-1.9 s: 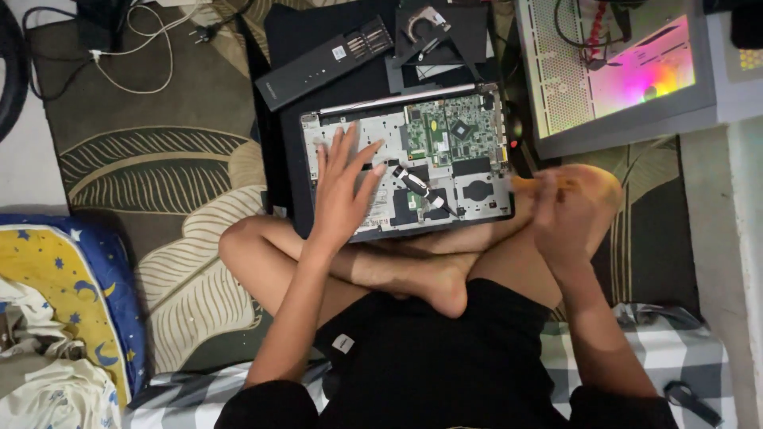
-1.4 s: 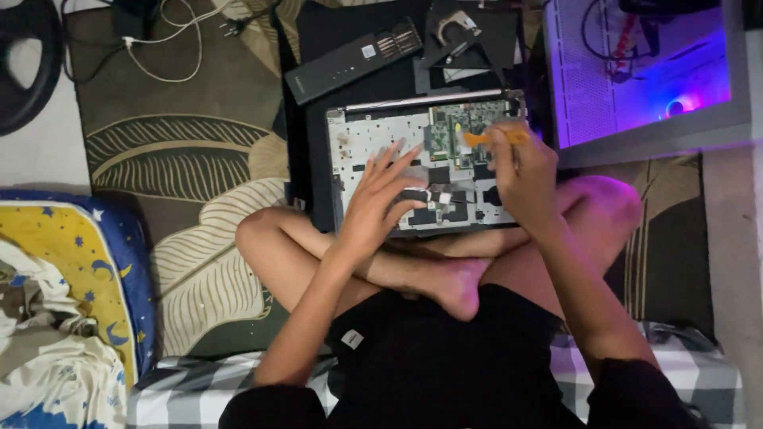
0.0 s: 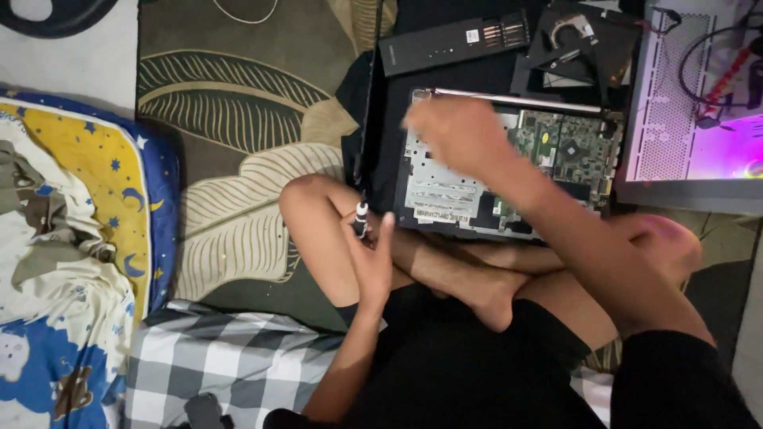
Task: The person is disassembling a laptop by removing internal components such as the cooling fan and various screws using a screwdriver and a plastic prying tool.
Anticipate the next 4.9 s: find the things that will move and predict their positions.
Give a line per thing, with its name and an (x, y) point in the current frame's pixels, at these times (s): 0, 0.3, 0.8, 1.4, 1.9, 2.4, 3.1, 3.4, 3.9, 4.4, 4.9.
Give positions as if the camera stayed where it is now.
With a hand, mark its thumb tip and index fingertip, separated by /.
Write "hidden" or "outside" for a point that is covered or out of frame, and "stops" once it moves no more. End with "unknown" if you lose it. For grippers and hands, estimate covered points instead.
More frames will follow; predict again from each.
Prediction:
small orange brush: hidden hidden (607, 244) (529, 187) (549, 176) (501, 166) (526, 106) (579, 110) (515, 186) (493, 190) (493, 190)
black and white screwdriver: (360, 218) (349, 228) (381, 216) (378, 213) (379, 212) (379, 213) (383, 212) (383, 212) (378, 219) (498, 227) (657, 186)
left hand: (394, 217)/(371, 215) (372, 222)/(362, 224) (420, 214)/(385, 205) (421, 212)/(385, 204) (418, 213)/(384, 206) (418, 212)/(384, 204) (419, 218)/(391, 206) (418, 219)/(389, 205) (406, 218)/(385, 212) (506, 244)/(501, 208) (511, 190)/(506, 165)
right hand: (411, 123)/(418, 130) (419, 187)/(418, 204) (617, 240)/(615, 246) (532, 194)/(524, 188) (554, 170)/(547, 178) (497, 162)/(493, 169) (528, 107)/(519, 109) (589, 109)/(581, 113) (508, 213)/(509, 186) (520, 235)/(515, 215) (620, 174)/(659, 185)

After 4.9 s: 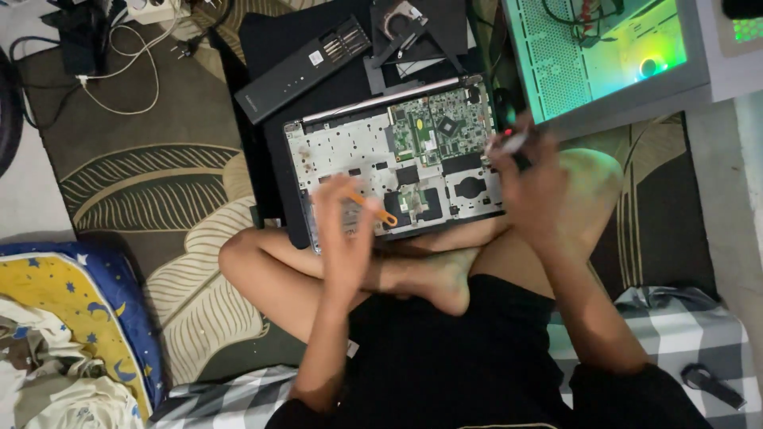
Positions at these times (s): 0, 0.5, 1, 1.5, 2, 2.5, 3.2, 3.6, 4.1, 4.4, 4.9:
black and white screwdriver: (513, 143) (533, 53) (533, 57) (522, 50) (505, 54) (501, 60) (503, 60) (506, 55) (502, 59) (507, 62) (511, 60)
left hand: (374, 200)/(361, 180) (369, 181)/(364, 162) (371, 182)/(366, 163) (369, 178)/(365, 161) (368, 173)/(364, 158) (366, 176)/(363, 161) stops
right hand: (476, 145)/(520, 140) (510, 73)/(574, 32) (509, 76)/(565, 37) (496, 69)/(544, 32) (484, 66)/(531, 29) (486, 72)/(525, 39) (477, 66)/(530, 32) (483, 64)/(534, 29) (489, 71)/(531, 40) (481, 70)/(532, 38) (488, 70)/(545, 39)

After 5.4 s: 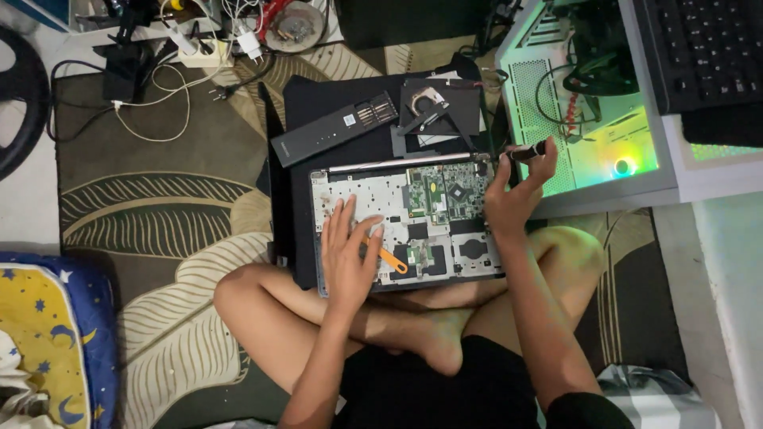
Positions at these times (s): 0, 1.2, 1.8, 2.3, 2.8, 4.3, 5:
black and white screwdriver: (526, 151) (489, 171) (471, 177) (466, 182) (471, 179) (429, 147) (429, 142)
left hand: (382, 230)/(382, 220) (414, 214)/(416, 202) (337, 143)/(341, 140) (324, 130)/(324, 127) (357, 156)/(360, 152) (414, 209)/(411, 185) (411, 208)/(410, 186)
right hand: (502, 155)/(551, 140) (469, 180)/(530, 144) (451, 185)/(503, 153) (446, 199)/(483, 161) (459, 185)/(505, 155) (416, 156)/(436, 126) (417, 152)/(437, 122)

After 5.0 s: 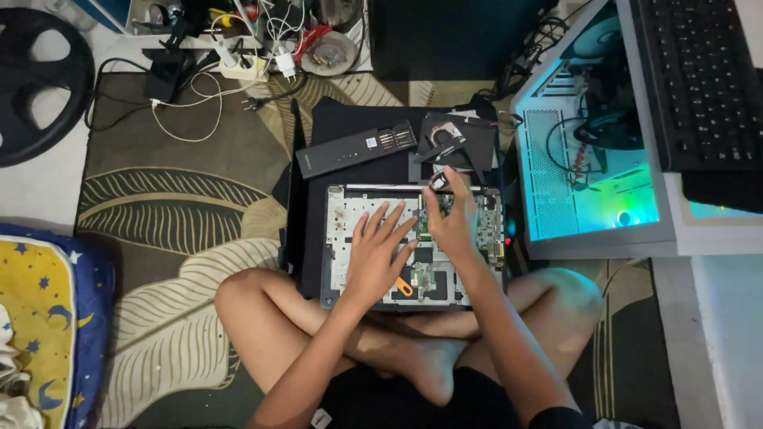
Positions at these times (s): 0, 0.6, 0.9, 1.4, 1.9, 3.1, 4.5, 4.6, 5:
black and white screwdriver: (439, 181) (445, 177) (443, 179) (448, 176) (444, 179) (468, 174) (486, 178) (486, 178) (472, 176)
left hand: (415, 241)/(416, 220) (415, 240)/(416, 218) (416, 239)/(417, 218) (417, 239)/(418, 217) (415, 240)/(416, 218) (416, 241)/(417, 220) (369, 150)/(365, 149) (370, 150)/(369, 142) (391, 232)/(397, 219)
right hand: (426, 189)/(449, 164) (435, 187)/(462, 161) (434, 189)/(456, 162) (431, 185)/(463, 157) (424, 185)/(454, 157) (447, 181)/(492, 157) (469, 179)/(516, 161) (470, 179)/(516, 160) (458, 181)/(492, 160)

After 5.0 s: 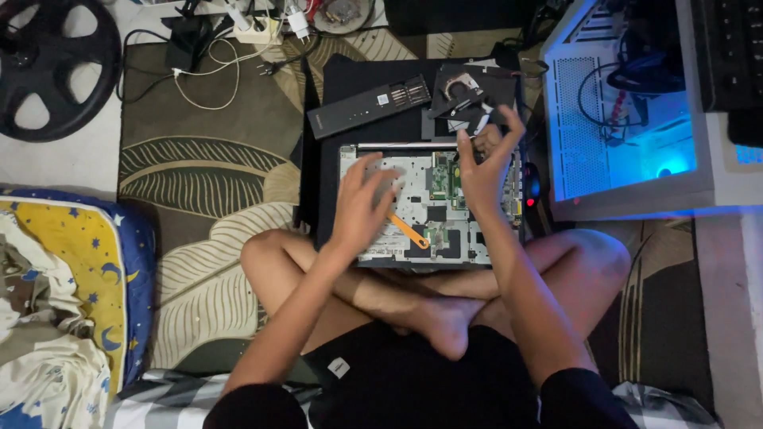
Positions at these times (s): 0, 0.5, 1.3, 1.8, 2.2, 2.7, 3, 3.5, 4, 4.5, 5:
black and white screwdriver: (479, 127) (402, 185) (395, 197) (395, 197) (395, 197) (395, 197) (395, 197) (395, 197) (390, 194) (391, 200) (389, 201)
green laptop motherboard: (470, 179) (470, 179) (470, 179) (467, 178) (467, 178) (469, 177) (470, 168) (502, 122) (463, 182) (457, 180) (457, 180)
left hand: (393, 191)/(399, 177) (392, 195)/(385, 164) (393, 197)/(393, 176) (391, 195)/(391, 176) (391, 195)/(391, 176) (390, 195)/(391, 176) (391, 197)/(391, 177) (390, 197)/(390, 178) (394, 202)/(390, 181) (388, 196)/(382, 185) (385, 196)/(380, 189)
right hand: (467, 135)/(503, 110) (403, 193)/(400, 161) (496, 214)/(518, 208) (504, 211)/(517, 204) (498, 205)/(515, 198) (501, 201)/(518, 189) (515, 191)/(509, 176) (546, 160)/(545, 159) (512, 213)/(493, 198) (413, 252)/(412, 234) (398, 239)/(407, 233)

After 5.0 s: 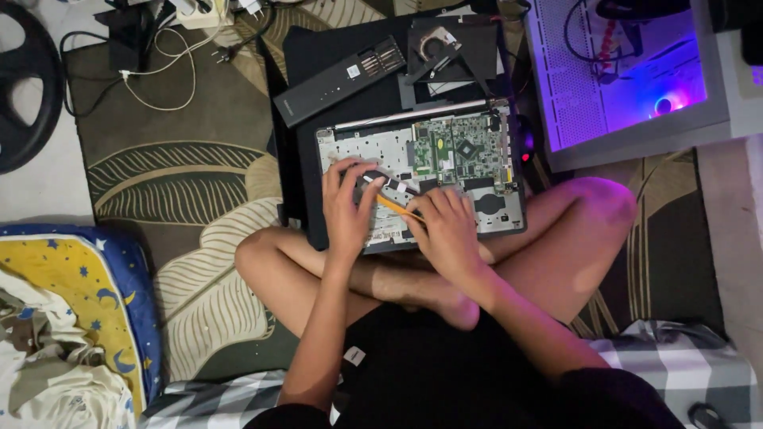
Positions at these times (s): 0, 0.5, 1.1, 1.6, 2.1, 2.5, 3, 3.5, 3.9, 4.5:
small orange brush: (397, 207) (407, 211) (478, 131) (477, 141) (483, 140) (482, 129) (476, 127) (475, 139) (472, 136) (477, 145)
right hand: (404, 217)/(413, 210) (422, 216)/(420, 215) (473, 132)/(466, 130) (477, 139)/(478, 143) (483, 129)/(484, 142) (480, 120)/(482, 133) (483, 117)/(477, 133) (474, 129)/(479, 146) (473, 123)/(477, 138) (471, 129)/(475, 147)

